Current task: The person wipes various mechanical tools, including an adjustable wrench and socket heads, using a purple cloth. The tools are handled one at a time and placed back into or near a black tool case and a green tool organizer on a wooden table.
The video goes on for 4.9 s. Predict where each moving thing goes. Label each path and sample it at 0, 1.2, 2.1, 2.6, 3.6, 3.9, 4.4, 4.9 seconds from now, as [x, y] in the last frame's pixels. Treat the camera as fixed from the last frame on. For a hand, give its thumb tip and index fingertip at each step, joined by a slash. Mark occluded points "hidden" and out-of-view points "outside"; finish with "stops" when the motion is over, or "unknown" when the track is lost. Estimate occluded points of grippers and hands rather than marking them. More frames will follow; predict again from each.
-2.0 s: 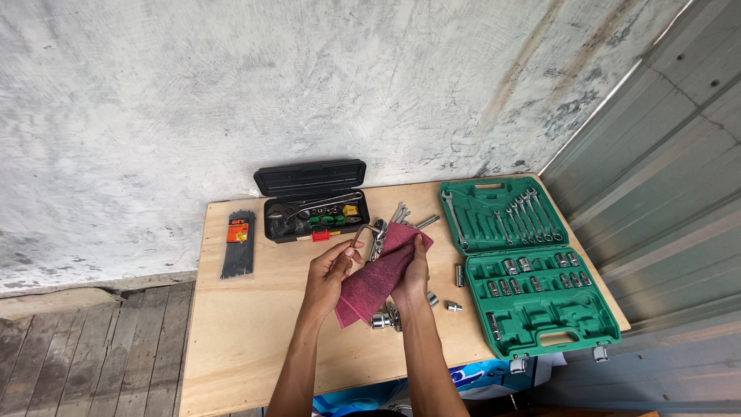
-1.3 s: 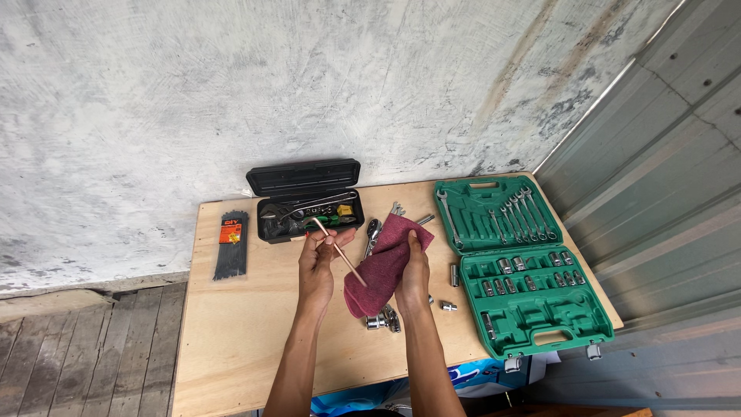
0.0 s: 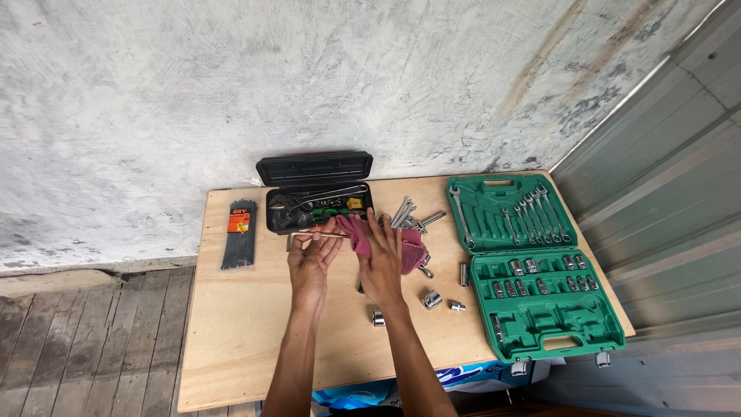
purple cloth: [380, 241] [295, 317] stops
long L-shaped hex key: [317, 234] [310, 243] [334, 211] [340, 220] hidden hidden hidden hidden
left hand: [317, 236]/[319, 232] [295, 247]/[301, 241] [314, 204]/[310, 205] [311, 221]/[308, 221] [365, 228]/[363, 223] [388, 252]/[387, 246] [420, 294]/[419, 287] [416, 311]/[420, 308]
right hand: [359, 248]/[358, 218] [351, 237]/[344, 236] [363, 204]/[361, 213] [364, 213]/[364, 221] [415, 237]/[412, 239] [439, 260]/[435, 261] [454, 298]/[449, 296] [420, 328]/[425, 318]

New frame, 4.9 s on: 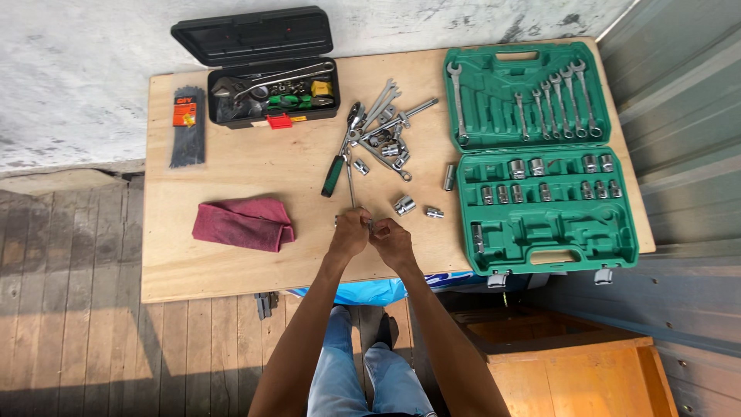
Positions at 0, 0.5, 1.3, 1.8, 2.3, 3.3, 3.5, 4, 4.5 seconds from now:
purple cloth: [243, 224] [243, 224] [243, 224] [243, 224] [234, 218] [353, 156] [376, 156] [400, 166] [402, 173]
chrome universal joint socket: [368, 218] [372, 216] [255, 208] [199, 214] [171, 200] [331, 117] [355, 117] [380, 122] [362, 126]
left hand: [364, 217]/[370, 213] [360, 222]/[365, 212] [229, 210]/[240, 209] [170, 210]/[176, 209] [142, 199]/[149, 194] [322, 118]/[322, 98] [346, 119]/[346, 99] [369, 120]/[372, 105] [363, 124]/[361, 106]
right hand: [368, 235]/[376, 225] [367, 229]/[373, 224] [262, 211]/[253, 211] [201, 203]/[203, 204] [209, 215]/[217, 196] [347, 115]/[354, 105] [375, 115]/[379, 104] [401, 114]/[401, 109] [425, 118]/[420, 113]

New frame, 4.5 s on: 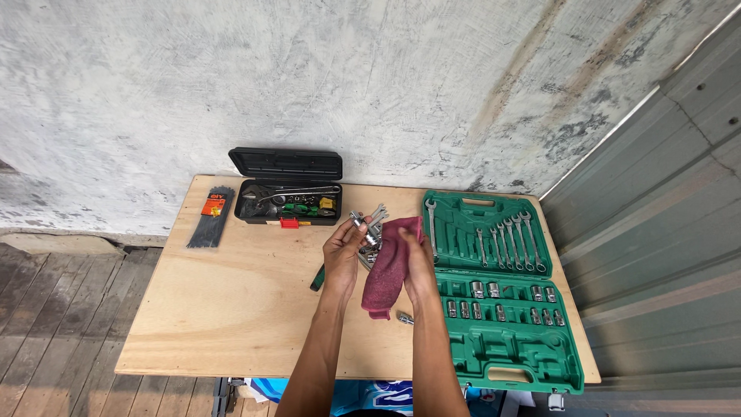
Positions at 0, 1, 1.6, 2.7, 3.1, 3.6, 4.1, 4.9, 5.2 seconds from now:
purple cloth: [388, 266] [377, 209] [404, 242] [385, 228] [399, 242] [380, 222] [378, 217] [398, 234] [380, 233]
chrome universal joint socket: [364, 228] hidden [368, 229] [371, 247] [382, 246] [375, 244] [367, 242] [380, 244] [360, 245]
left hand: [365, 225]/[365, 213] [375, 230]/[377, 212] [370, 239]/[366, 219] [384, 251]/[379, 222] [391, 253]/[385, 240] [374, 238]/[379, 225] [377, 246]/[376, 229] [390, 250]/[387, 232] [375, 248]/[373, 229]
right hand: [409, 228]/[406, 225] [381, 221]/[385, 198] [430, 219]/[422, 212] [391, 234]/[391, 216] [399, 232]/[399, 219] [381, 236]/[384, 212] [379, 230]/[376, 202] [395, 236]/[402, 212] [383, 254]/[378, 225]

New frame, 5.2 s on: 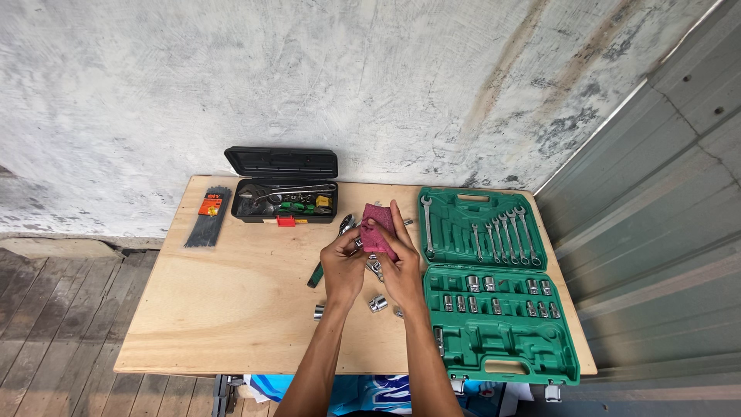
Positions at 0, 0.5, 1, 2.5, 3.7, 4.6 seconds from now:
purple cloth: [377, 229] [388, 262] [386, 265] [390, 228] [371, 223] [383, 260]
chrome universal joint socket: [358, 242] [373, 234] [376, 234] [379, 238] [348, 223] [368, 227]
left hand: [373, 244]/[370, 225] [379, 244]/[373, 223] [382, 245]/[377, 225] [380, 241]/[379, 225] [357, 221]/[355, 212] [369, 236]/[371, 217]
right hand: [381, 250]/[375, 222] [395, 227]/[387, 228] [399, 224]/[393, 222] [388, 228]/[389, 209] [378, 227]/[373, 225] [387, 235]/[386, 226]

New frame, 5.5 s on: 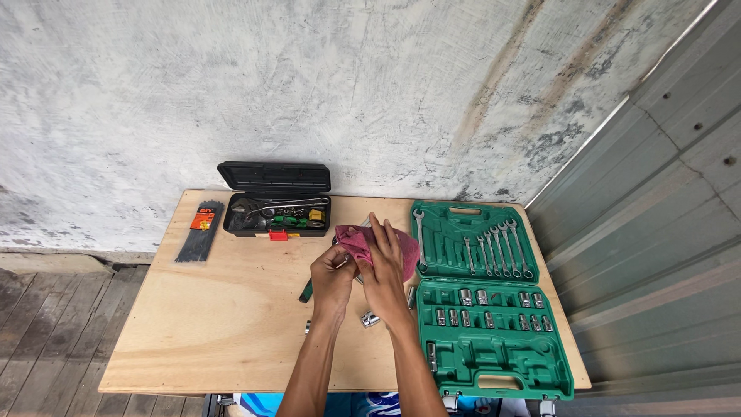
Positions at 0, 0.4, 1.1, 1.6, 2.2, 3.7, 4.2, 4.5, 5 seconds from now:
purple cloth: [370, 244] [372, 281] [373, 271] [380, 257] [346, 232] [374, 269] [384, 257] [383, 253] [364, 242]
chrome universal joint socket: [343, 262] [368, 249] [363, 257] [344, 241] [328, 251] [358, 255] [362, 255] [354, 251] [349, 264]
left hand: [359, 256]/[362, 246] [368, 255]/[364, 238] [369, 262]/[366, 254] [344, 246]/[349, 246] [340, 252]/[342, 240] [360, 258]/[366, 238] [374, 264]/[372, 255] [362, 251]/[361, 245] [366, 264]/[368, 251]
right hand: [363, 250]/[372, 221] [396, 240]/[385, 240] [371, 249]/[369, 239] [401, 230]/[392, 228] [344, 234]/[340, 228] [377, 242]/[373, 237] [379, 242]/[382, 229] [385, 247]/[384, 235] [366, 252]/[363, 231]

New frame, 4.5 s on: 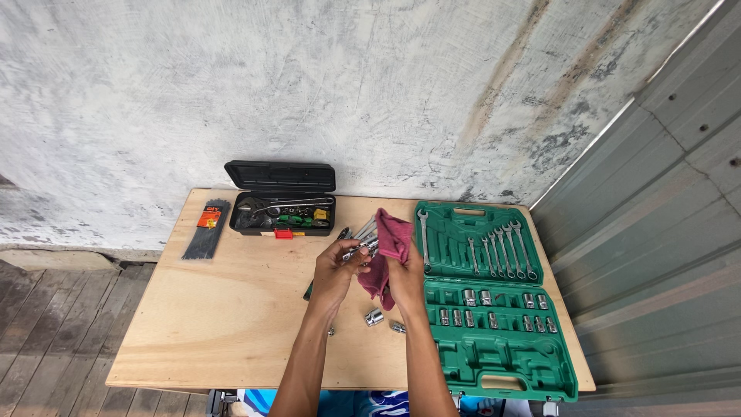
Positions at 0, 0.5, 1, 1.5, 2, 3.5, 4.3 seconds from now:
purple cloth: [387, 253] [368, 241] [353, 246] [361, 252] [361, 253] [371, 276] [368, 280]
chrome universal joint socket: [358, 250] [352, 263] [334, 257] [331, 252] [339, 257] [356, 254] [355, 238]
left hand: [365, 250]/[365, 244] [370, 263]/[371, 250] [352, 255]/[353, 244] [345, 255]/[332, 230] [352, 261]/[341, 227] [362, 259]/[363, 243] [350, 242]/[354, 240]
right hand: [389, 247]/[388, 234] [369, 252]/[367, 230] [354, 259]/[348, 238] [359, 254]/[358, 235] [365, 265]/[355, 242] [379, 236]/[370, 240] [374, 247]/[367, 250]

